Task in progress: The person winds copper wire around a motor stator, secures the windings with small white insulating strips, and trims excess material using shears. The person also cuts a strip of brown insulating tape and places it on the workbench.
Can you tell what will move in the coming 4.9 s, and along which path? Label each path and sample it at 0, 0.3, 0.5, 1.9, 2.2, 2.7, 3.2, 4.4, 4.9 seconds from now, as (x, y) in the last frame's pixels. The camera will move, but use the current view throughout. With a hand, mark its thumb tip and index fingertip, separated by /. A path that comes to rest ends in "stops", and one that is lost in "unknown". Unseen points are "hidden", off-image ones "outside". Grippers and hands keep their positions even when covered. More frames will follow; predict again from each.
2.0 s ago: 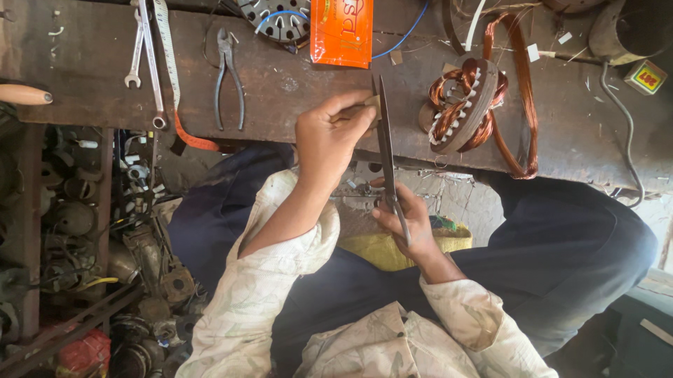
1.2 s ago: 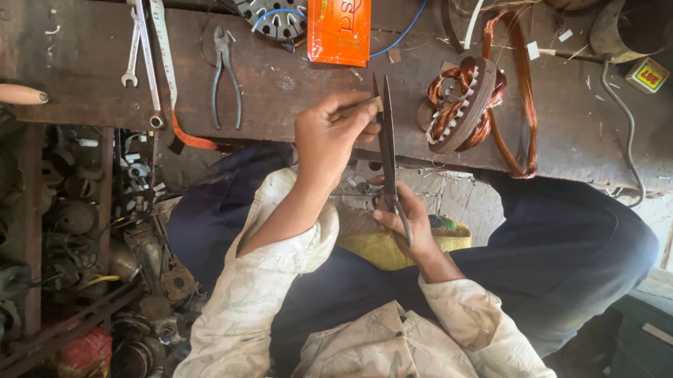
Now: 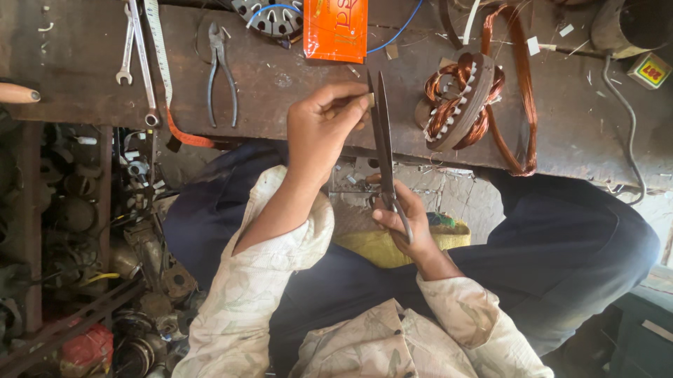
large dark metal shears: (385, 164) (383, 165) (381, 163) (331, 103) stops
motor stator with copper windings: (462, 102) (462, 102) (462, 102) (462, 102) (462, 102) (462, 102) (450, 102) (433, 104) (434, 106)
small brown insulating strip: (369, 100) (367, 100) (365, 100) (473, 131) (486, 144) (525, 159) (440, 122) hidden hidden
left hand: (362, 102)/(364, 88) (359, 101)/(358, 90) (360, 101)/(359, 91) (456, 137)/(467, 82) (469, 152)/(485, 112) (485, 158)/(484, 122) (458, 113)/(434, 53) (439, 114)/(424, 70) (441, 117)/(422, 74)
right hand: (373, 214)/(369, 180) (370, 216)/(369, 180) (369, 216)/(367, 180) (482, 159)/(512, 115) (488, 161)/(508, 132) (528, 158)/(543, 149) (448, 131)/(452, 120) (445, 125)/(451, 111) (441, 129)/(452, 117)

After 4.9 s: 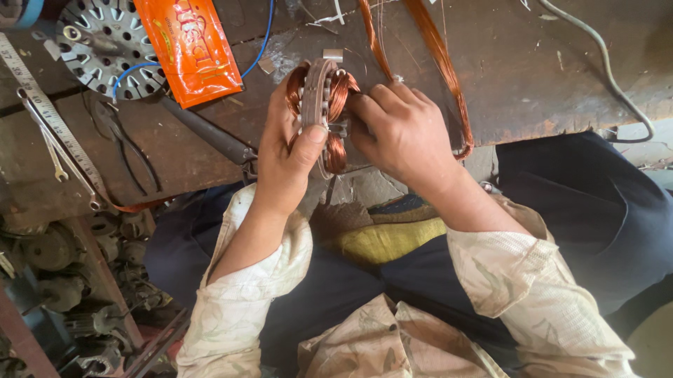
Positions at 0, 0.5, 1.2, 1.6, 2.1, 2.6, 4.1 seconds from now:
motor stator with copper windings: (319, 113) (318, 112) (324, 110) (323, 108) (352, 99) (341, 121) (302, 99)
left hand: (320, 130)/(301, 74) (319, 128)/(302, 71) (320, 137)/(309, 73) (322, 126)/(309, 67) (297, 92)/(303, 55) (359, 112)/(347, 93) (207, 93)/(279, 25)
right hand: (354, 122)/(357, 106) (356, 122)/(352, 107) (375, 122)/(360, 110) (373, 132)/(350, 108) (408, 82)/(360, 82) (338, 164)/(359, 135) (326, 215)/(340, 183)

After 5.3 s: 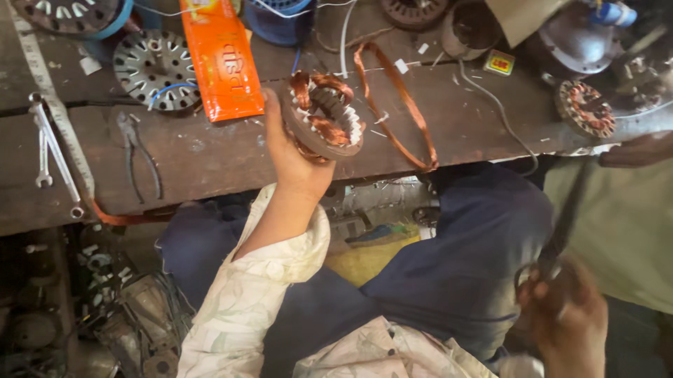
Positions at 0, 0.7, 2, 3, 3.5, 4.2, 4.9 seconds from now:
large dark metal shears: (557, 239) (616, 131) (606, 48) (528, 42) (528, 42) hidden hidden
motor stator with copper windings: (323, 116) (310, 121) (308, 131) (330, 144) (331, 151) (327, 147) (313, 148)
left hand: (262, 95)/(316, 80) (247, 105)/(296, 88) (255, 114)/(296, 99) (316, 120)/(328, 105) (317, 129)/(330, 108) (313, 129)/(324, 107) (267, 126)/(305, 108)
right hand: (541, 292)/(547, 258) (554, 167)/(591, 148) (561, 80)/(608, 55) (344, 125)/(340, 109) (353, 129)/(345, 116) (347, 126)/(342, 104) (366, 133)/(356, 118)

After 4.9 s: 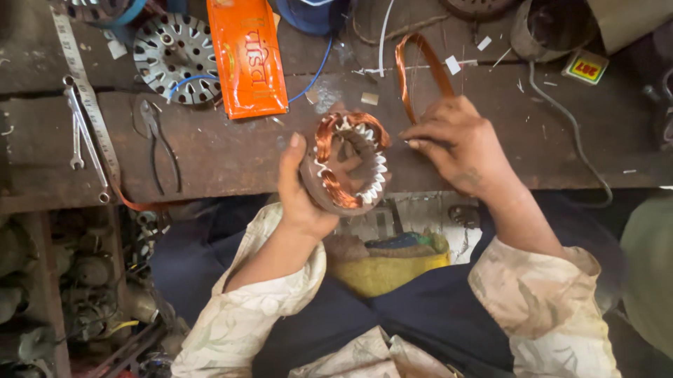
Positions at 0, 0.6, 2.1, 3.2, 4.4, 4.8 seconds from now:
motor stator with copper windings: (347, 162) (359, 162) (417, 145) (350, 138) (361, 137) (361, 137)
loop of copper wire: (428, 84) (428, 84) (428, 84) (428, 84) (441, 115) (504, 183)
left hand: (294, 135)/(344, 108) (336, 161)/(349, 104) (377, 122)/(369, 95) (356, 131)/(355, 85) (307, 136)/(278, 88) (424, 209)/(428, 192)
right hand: (414, 143)/(405, 124) (388, 133)/(395, 128) (481, 129)/(423, 110) (335, 193)/(354, 174) (436, 187)/(448, 174) (457, 231)/(485, 196)

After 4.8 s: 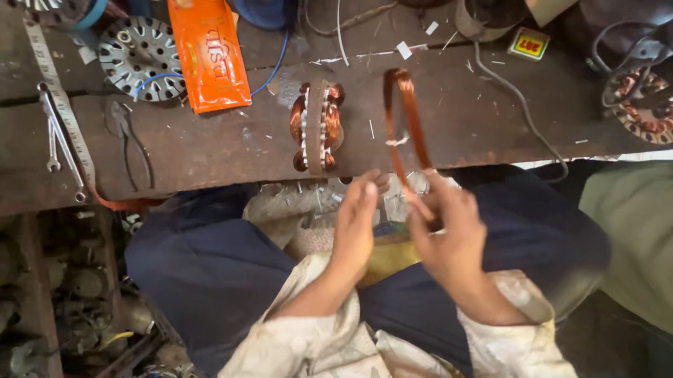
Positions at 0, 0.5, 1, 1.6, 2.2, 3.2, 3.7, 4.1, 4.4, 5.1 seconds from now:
loop of copper wire: (410, 145) (381, 194) (363, 177) (356, 217) (336, 208) (334, 203) (337, 184) (332, 182) (338, 187) (324, 195)
left hand: (374, 192)/(379, 175) (373, 208)/(385, 195) (300, 251)/(296, 207) (258, 218)/(255, 192) (235, 208)/(236, 188) (245, 203)/(250, 186) (281, 201)/(295, 181) (266, 200)/(285, 177) (271, 205)/(283, 182) (257, 209)/(263, 190)
right hand: (407, 208)/(424, 170) (397, 168)/(378, 128) (422, 81)/(425, 63) (368, 252)/(353, 228) (445, 201)/(427, 171) (396, 259)/(403, 233) (304, 333)/(289, 309) outside (387, 182)/(403, 175) (469, 241)/(461, 229)

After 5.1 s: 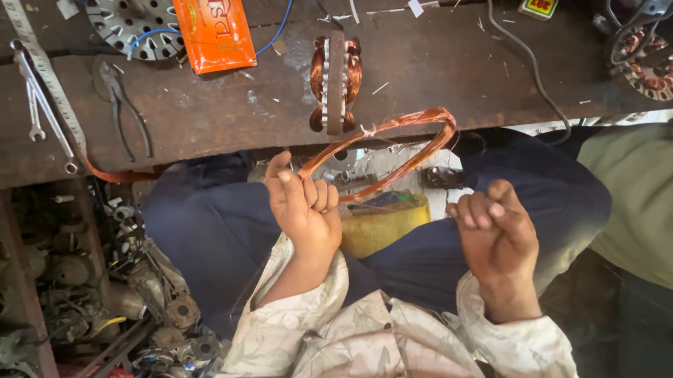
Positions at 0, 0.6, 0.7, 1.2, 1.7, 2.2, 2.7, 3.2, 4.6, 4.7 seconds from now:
loop of copper wire: (379, 155) (373, 158) (374, 159) (367, 175) (382, 181) (398, 116) (395, 134) (423, 119) (346, 128) (348, 130)
left hand: (282, 175)/(287, 156) (278, 174)/(281, 159) (282, 176)/(285, 162) (252, 170)/(274, 162) (292, 176)/(281, 146) (334, 192)/(332, 143) (329, 173)/(344, 155) (332, 200)/(333, 162) (312, 98)/(312, 89) (313, 100)/(314, 90)
right hand: (505, 211)/(495, 199) (528, 177)/(542, 151) (526, 181)/(548, 152) (395, 196)/(383, 182) (358, 224)/(367, 214) (448, 36)/(451, 26) (414, 133)/(423, 81) (413, 119)/(412, 114) (362, 135)/(362, 102) (366, 130)/(366, 95)

